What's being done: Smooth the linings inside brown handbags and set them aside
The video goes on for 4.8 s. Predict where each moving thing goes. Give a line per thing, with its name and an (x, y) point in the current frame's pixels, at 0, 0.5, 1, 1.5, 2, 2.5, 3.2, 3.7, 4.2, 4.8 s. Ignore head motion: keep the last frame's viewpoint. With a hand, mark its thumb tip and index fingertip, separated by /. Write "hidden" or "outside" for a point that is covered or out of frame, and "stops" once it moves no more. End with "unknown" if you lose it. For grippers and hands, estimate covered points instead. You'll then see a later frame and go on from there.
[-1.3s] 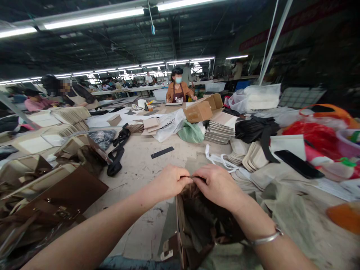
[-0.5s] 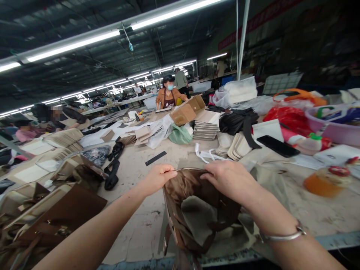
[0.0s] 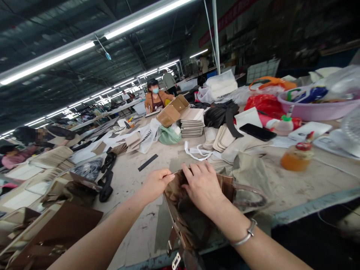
brown handbag: (198, 214) (197, 209) (196, 209) (196, 208) (196, 208) (199, 206) (198, 211) (198, 214) (195, 213) (194, 211)
left hand: (174, 176)/(166, 183) (175, 175)/(168, 183) (176, 174)/(170, 183) (176, 175)/(170, 184) (177, 177)/(170, 186) (179, 177)/(173, 186) (172, 175)/(174, 177) (175, 184)/(173, 182) (171, 175)/(165, 187) (169, 186)/(160, 193)
right hand: (185, 184)/(183, 163) (184, 183)/(184, 161) (184, 183)/(183, 161) (185, 182)/(184, 164) (180, 185)/(185, 177) (181, 184)/(183, 174) (198, 173)/(198, 170) (199, 174)/(199, 174) stops

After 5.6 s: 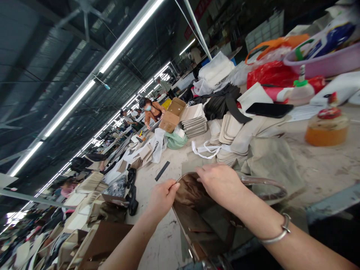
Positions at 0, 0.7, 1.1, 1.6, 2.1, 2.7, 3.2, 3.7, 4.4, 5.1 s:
brown handbag: (207, 218) (206, 218) (208, 219) (178, 232) (187, 242) (201, 228) (199, 231) (195, 234) (210, 226) (207, 224)
left hand: (178, 185)/(177, 192) (181, 180)/(183, 183) (179, 200)/(177, 205) (145, 205)/(140, 205) (153, 207)/(154, 204) (181, 196)/(179, 194) (179, 201)/(177, 197) (158, 200)/(165, 183) outside/(170, 232) (182, 253)/(178, 227)
right hand: (201, 178)/(201, 177) (199, 176)/(201, 177) (200, 180)/(201, 174) (188, 195)/(200, 189) (192, 212)/(204, 208) (190, 199)/(195, 187) (175, 193)/(183, 193) (178, 196)/(182, 191) (188, 196)/(186, 180) (199, 189)/(194, 172)

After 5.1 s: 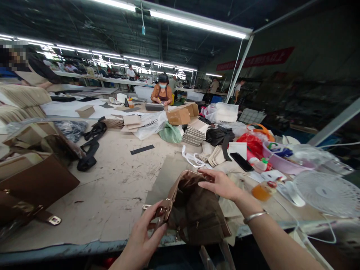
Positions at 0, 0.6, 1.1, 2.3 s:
brown handbag: (197, 210) (198, 211) (193, 210) (213, 198)
left hand: (164, 224)/(164, 203) (163, 231)/(155, 205) (163, 237)/(164, 233) (192, 181)/(196, 186)
right hand: (200, 184)/(198, 171) (194, 174)/(196, 181) (190, 173)/(189, 173) (249, 216)/(244, 222)

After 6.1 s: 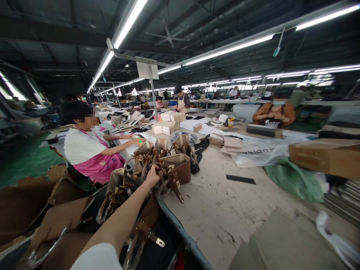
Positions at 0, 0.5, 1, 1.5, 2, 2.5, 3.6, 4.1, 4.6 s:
brown handbag: (174, 171) (184, 175) (181, 177) (204, 187) (264, 240) hidden outside outside outside
left hand: (162, 172)/(160, 169) (172, 173)/(171, 171) (170, 174)/(166, 165) (201, 183)/(197, 189) (208, 157)/(218, 158) (283, 195)/(302, 198) (275, 218)/(293, 218) (260, 200)/(284, 216) (244, 234)/(242, 229)

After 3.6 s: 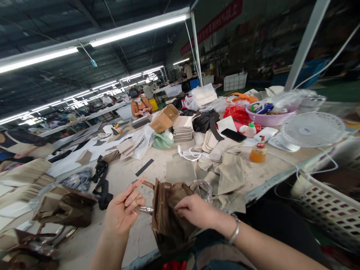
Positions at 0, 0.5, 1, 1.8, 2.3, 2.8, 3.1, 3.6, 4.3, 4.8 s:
brown handbag: (175, 216) (168, 223) (177, 196) (175, 203) (173, 201) (176, 200) stops
left hand: (136, 188)/(141, 178) (121, 189)/(132, 185) (140, 213)/(141, 210) (166, 206)/(163, 194) (161, 197)/(162, 193) (160, 194)/(162, 194) (160, 194)/(162, 192) (160, 194)/(163, 195) (162, 196)/(164, 194) (161, 183)/(162, 187)
right hand: (183, 207)/(177, 207) (199, 190)/(201, 193) unknown

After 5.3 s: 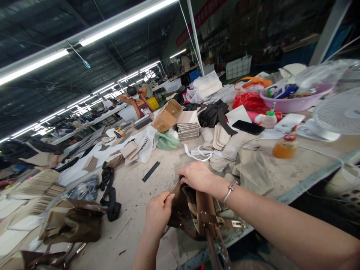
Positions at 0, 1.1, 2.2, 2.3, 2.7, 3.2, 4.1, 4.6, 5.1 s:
brown handbag: (192, 210) (194, 210) (194, 238) (197, 240) (201, 232) (203, 221) (199, 213) (195, 219) (210, 218)
left hand: (172, 194)/(173, 199) (177, 185)/(176, 194) (175, 208)/(174, 208) (176, 211)/(175, 207) (181, 196)/(181, 197) (185, 185)/(184, 191) (185, 181)/(183, 186) (181, 178)/(179, 185) unknown
right hand: (182, 180)/(184, 178) (186, 178)/(188, 177) (181, 197)/(186, 191) (181, 198)/(185, 192) (183, 188)/(188, 185) (193, 181)/(189, 172) (216, 174)/(210, 165) (210, 241)/(206, 191) (233, 210)/(208, 188)

